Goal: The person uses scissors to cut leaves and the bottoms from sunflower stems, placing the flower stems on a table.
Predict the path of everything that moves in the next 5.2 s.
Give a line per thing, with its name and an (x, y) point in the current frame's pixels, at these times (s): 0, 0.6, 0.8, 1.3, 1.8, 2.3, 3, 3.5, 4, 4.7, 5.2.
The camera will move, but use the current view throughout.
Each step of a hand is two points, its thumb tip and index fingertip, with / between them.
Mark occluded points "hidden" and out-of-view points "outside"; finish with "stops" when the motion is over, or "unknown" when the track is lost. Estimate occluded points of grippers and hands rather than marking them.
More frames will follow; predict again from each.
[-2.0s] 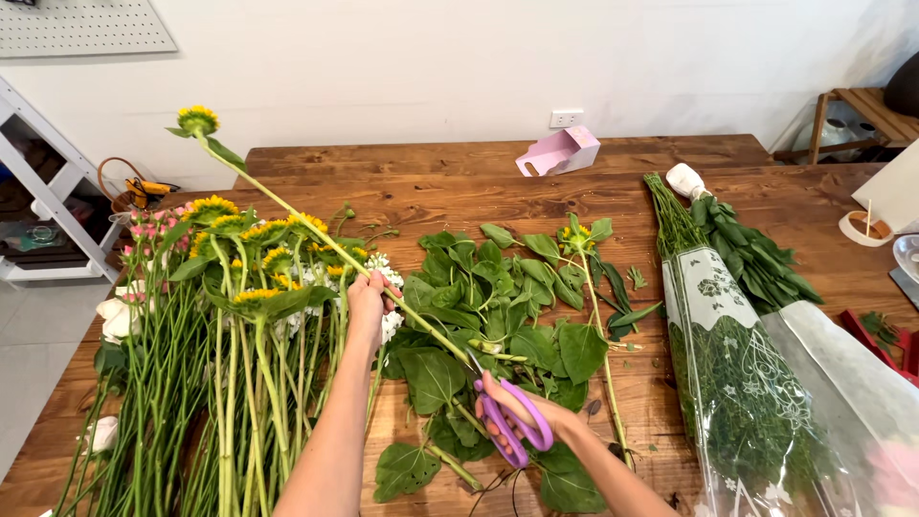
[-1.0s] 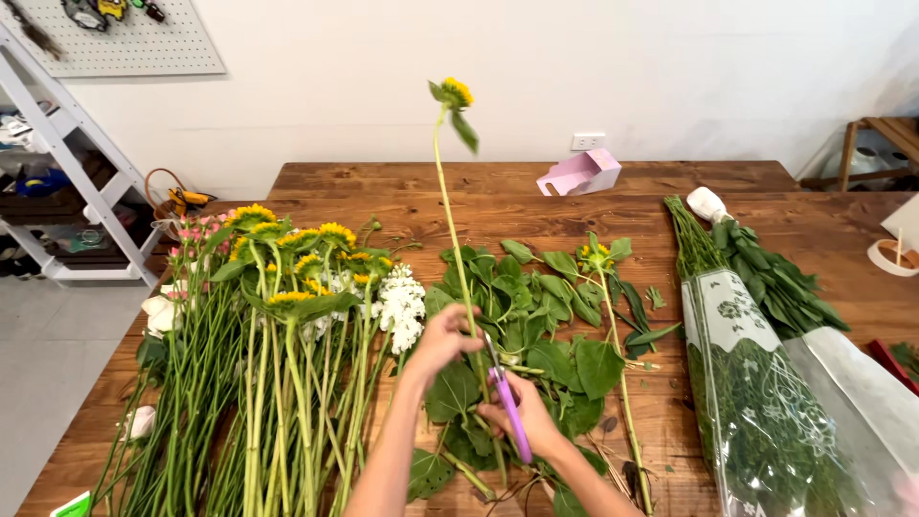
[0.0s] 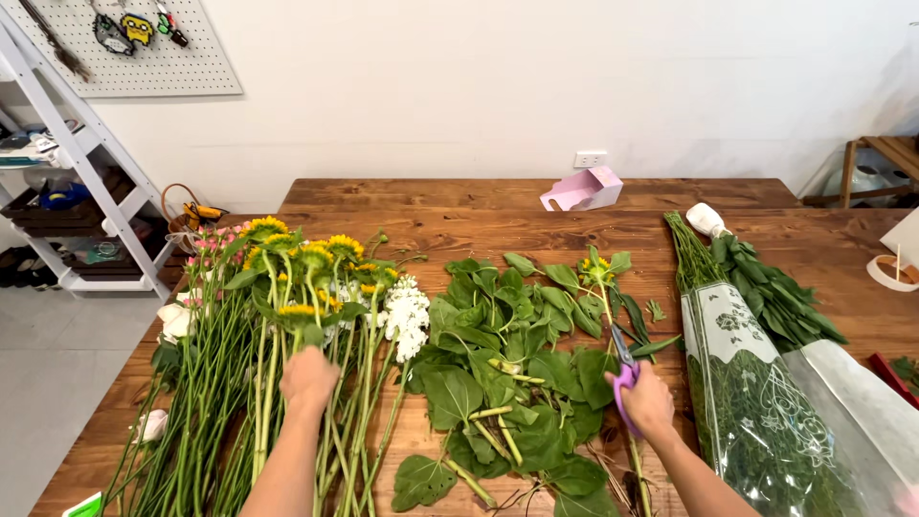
purple-handled scissors: (626, 378) (637, 358) (620, 338) (540, 340) (545, 356) (542, 384) (546, 379) (539, 375) (536, 368) (538, 370) (554, 398)
long-stemmed sunflower: (306, 399) (312, 394) (315, 402) (325, 421) stops
sunflower with curved neck: (622, 371) (631, 363) (611, 337) (522, 333) (524, 361) (516, 371) (536, 421) (547, 426) (551, 427) (551, 429) (543, 423)
left hand: (334, 371)/(327, 381) (347, 360)/(329, 366) (366, 313)/(358, 321) (510, 296)/(510, 299) (518, 308)/(514, 314) (502, 318)/(499, 319) (542, 420)/(535, 421) (559, 434)/(553, 435) (564, 436)/(558, 438) (563, 435)/(558, 437) (554, 441)/(560, 433)
right hand: (607, 373)/(626, 385) (631, 361)/(633, 362) (597, 343)/(611, 332) (515, 351)/(528, 336) (517, 365)/(530, 346) (517, 391)/(528, 374) (516, 379)/(532, 377) (495, 364)/(526, 384) (494, 350)/(523, 376) (500, 357)/(526, 383) (522, 376)/(532, 411)

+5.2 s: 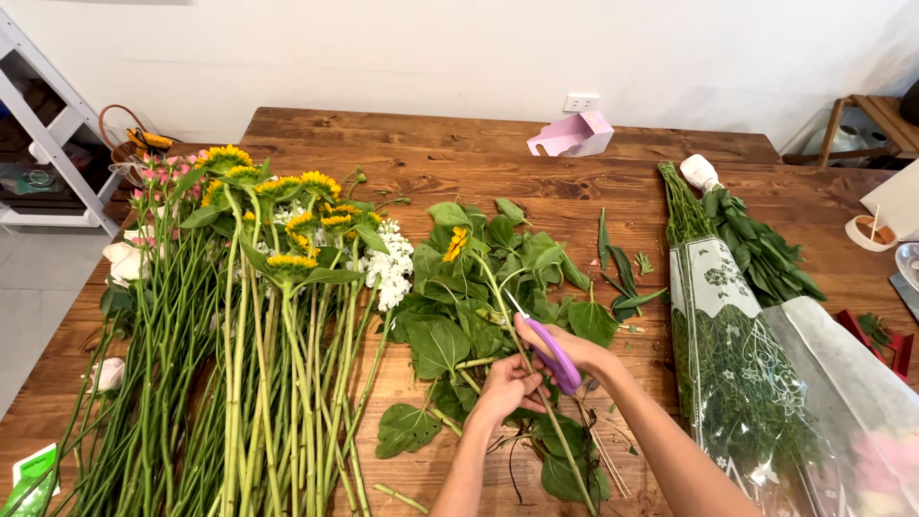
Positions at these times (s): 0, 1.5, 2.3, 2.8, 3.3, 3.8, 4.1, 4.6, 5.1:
purple-handled scissors: (543, 343) (542, 329) (542, 322) (545, 323) (545, 314) (538, 324) stops
left hand: (538, 384)/(545, 376) (490, 279)/(491, 285) (498, 282)/(500, 287) (492, 283)/(496, 288) (489, 278)/(499, 274) stops
right hand: (513, 321)/(519, 356) (515, 313)/(520, 339) (518, 284)/(517, 325) (527, 290)/(523, 325) (528, 291)/(520, 315) (511, 313)/(523, 333) (515, 290)/(515, 332) (510, 283)/(509, 328) (518, 303)/(525, 328)

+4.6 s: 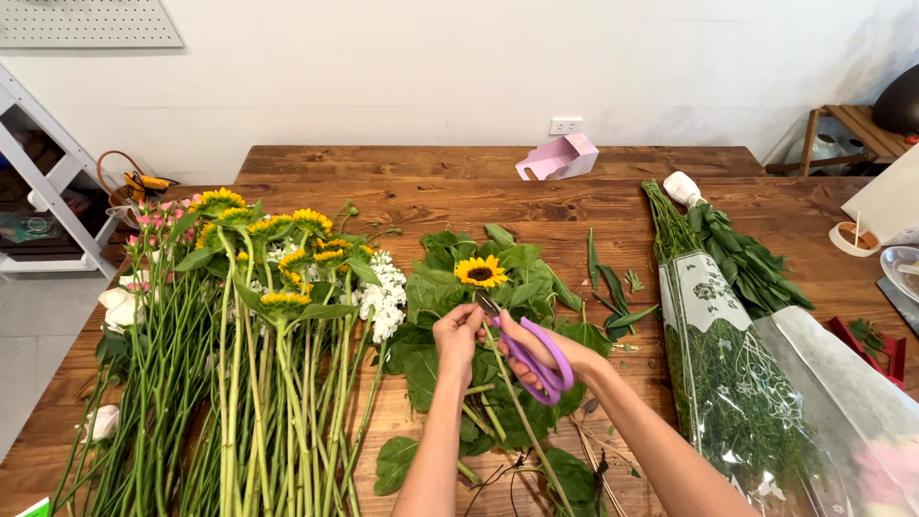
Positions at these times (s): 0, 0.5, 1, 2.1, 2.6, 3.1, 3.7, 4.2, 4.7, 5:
purple-handled scissors: (528, 350) (533, 347) (525, 342) (533, 342) (524, 283) (524, 282) (546, 325) (510, 366) (522, 319) (529, 387)
sunflower with curved neck: (513, 391) (511, 397) (516, 396) (510, 391) (511, 387) (514, 386) (487, 378) (463, 359) (489, 331) (451, 318)
left hand: (482, 310)/(487, 306) (479, 308)/(490, 307) (483, 307)/(493, 308) (483, 307)/(493, 306) (493, 311)/(504, 317) (496, 312)/(505, 314) (452, 293)/(460, 289) (410, 278)/(408, 270) (523, 403)/(527, 399) (485, 360)/(483, 363)
right hand: (498, 310)/(500, 355) (507, 329)/(517, 354) (491, 331)/(514, 348) (510, 318)/(511, 345) (490, 299)/(502, 283) (505, 298)/(508, 279) (512, 329)/(524, 324) (478, 383)/(487, 365) (489, 324)/(503, 312) (500, 401)/(507, 389)

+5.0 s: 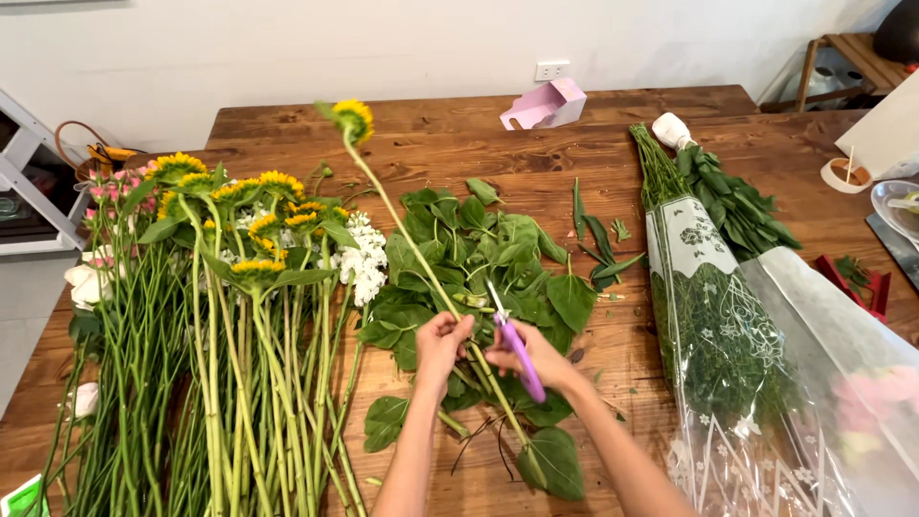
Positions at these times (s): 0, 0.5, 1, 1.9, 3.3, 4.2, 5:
purple-handled scissors: (515, 345) (509, 342) (515, 352) (480, 406) (518, 370) (493, 348) (491, 353)
sunflower with curved neck: (434, 280) (417, 286) (402, 290) (346, 217) (443, 286) (424, 272) (434, 247)
left hand: (470, 321)/(469, 323) (463, 321)/(457, 329) (436, 310)/(436, 321) (384, 249)/(392, 260) (447, 295)/(468, 290) (450, 298)/(447, 296) (465, 310)/(458, 308)
right hand: (487, 359)/(493, 347) (479, 351)/(489, 339) (506, 366)/(508, 353) (469, 367)/(458, 417) (491, 376)/(495, 364) (463, 357)/(475, 342) (473, 367)/(482, 350)

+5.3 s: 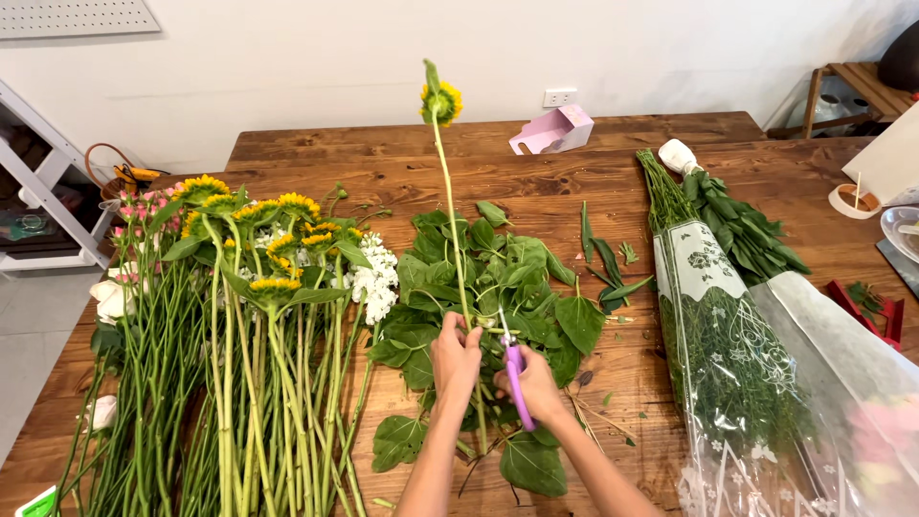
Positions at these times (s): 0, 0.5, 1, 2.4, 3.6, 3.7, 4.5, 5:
purple-handled scissors: (514, 372) (543, 329) (534, 322) (295, 367) (639, 391) (641, 394) (610, 382) (572, 369)
sunflower with curved neck: (459, 273) (492, 311) (517, 311) (253, 340) hidden hidden hidden hidden
bunch of cut sunflower leaves: (484, 314) (484, 314) (484, 314) (484, 314) (544, 361) (560, 369) (557, 379) (542, 364)
left hand: (480, 334)/(473, 333) (503, 352)/(493, 350) (480, 286)/(486, 284) (254, 340)/(250, 335) (543, 361)/(500, 333) (558, 367)/(516, 341) (552, 339)/(507, 342) (547, 336)/(527, 336)
right hand: (493, 383)/(502, 367) (509, 322)/(522, 313) (503, 314)/(509, 307) (260, 370)/(275, 360) (612, 373)/(630, 373) (618, 375)/(636, 375) (584, 356)/(592, 364) (544, 354)/(552, 356)

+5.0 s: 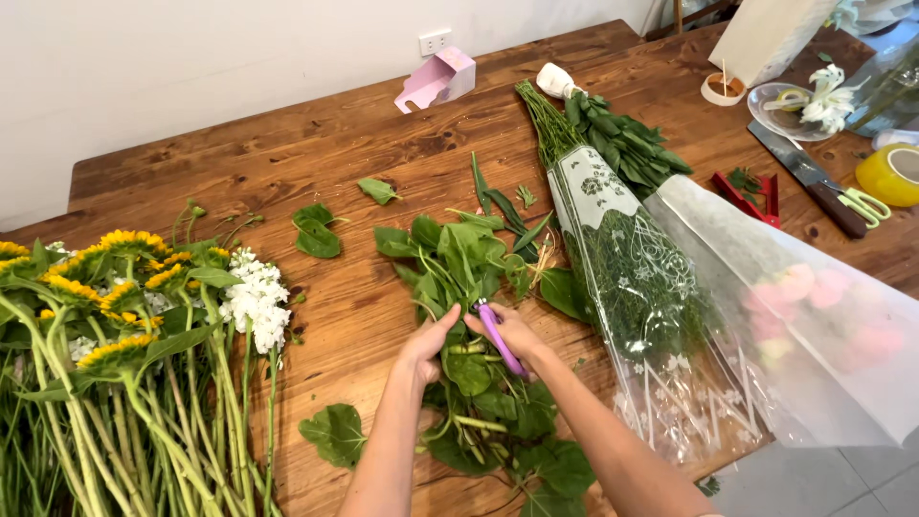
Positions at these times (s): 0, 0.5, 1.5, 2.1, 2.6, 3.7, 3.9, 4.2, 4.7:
purple-handled scissors: (492, 330) (487, 298) outside outside (718, 495) (492, 384) (487, 379) (520, 350) (712, 408)
bunch of cut sunflower leaves: (468, 330) (458, 299) outside outside outside stops
handful of stem offcuts and leaves: hidden (496, 435) (496, 435) (496, 435) (496, 435) (471, 401) (466, 397) (490, 366) (665, 408)
left hand: (459, 305)/(444, 308) (458, 258)/(450, 258) outside outside (639, 365)/(633, 356) (473, 361)/(464, 359) (460, 358)/(464, 355) (494, 322)/(497, 314) (674, 351)/(675, 351)
right hand: (460, 324)/(472, 322) (450, 280)/(466, 275) outside outside (684, 474)/(676, 454) (467, 356)/(484, 357) (463, 364)/(488, 352) (491, 336)/(510, 320) (687, 377)/(703, 362)

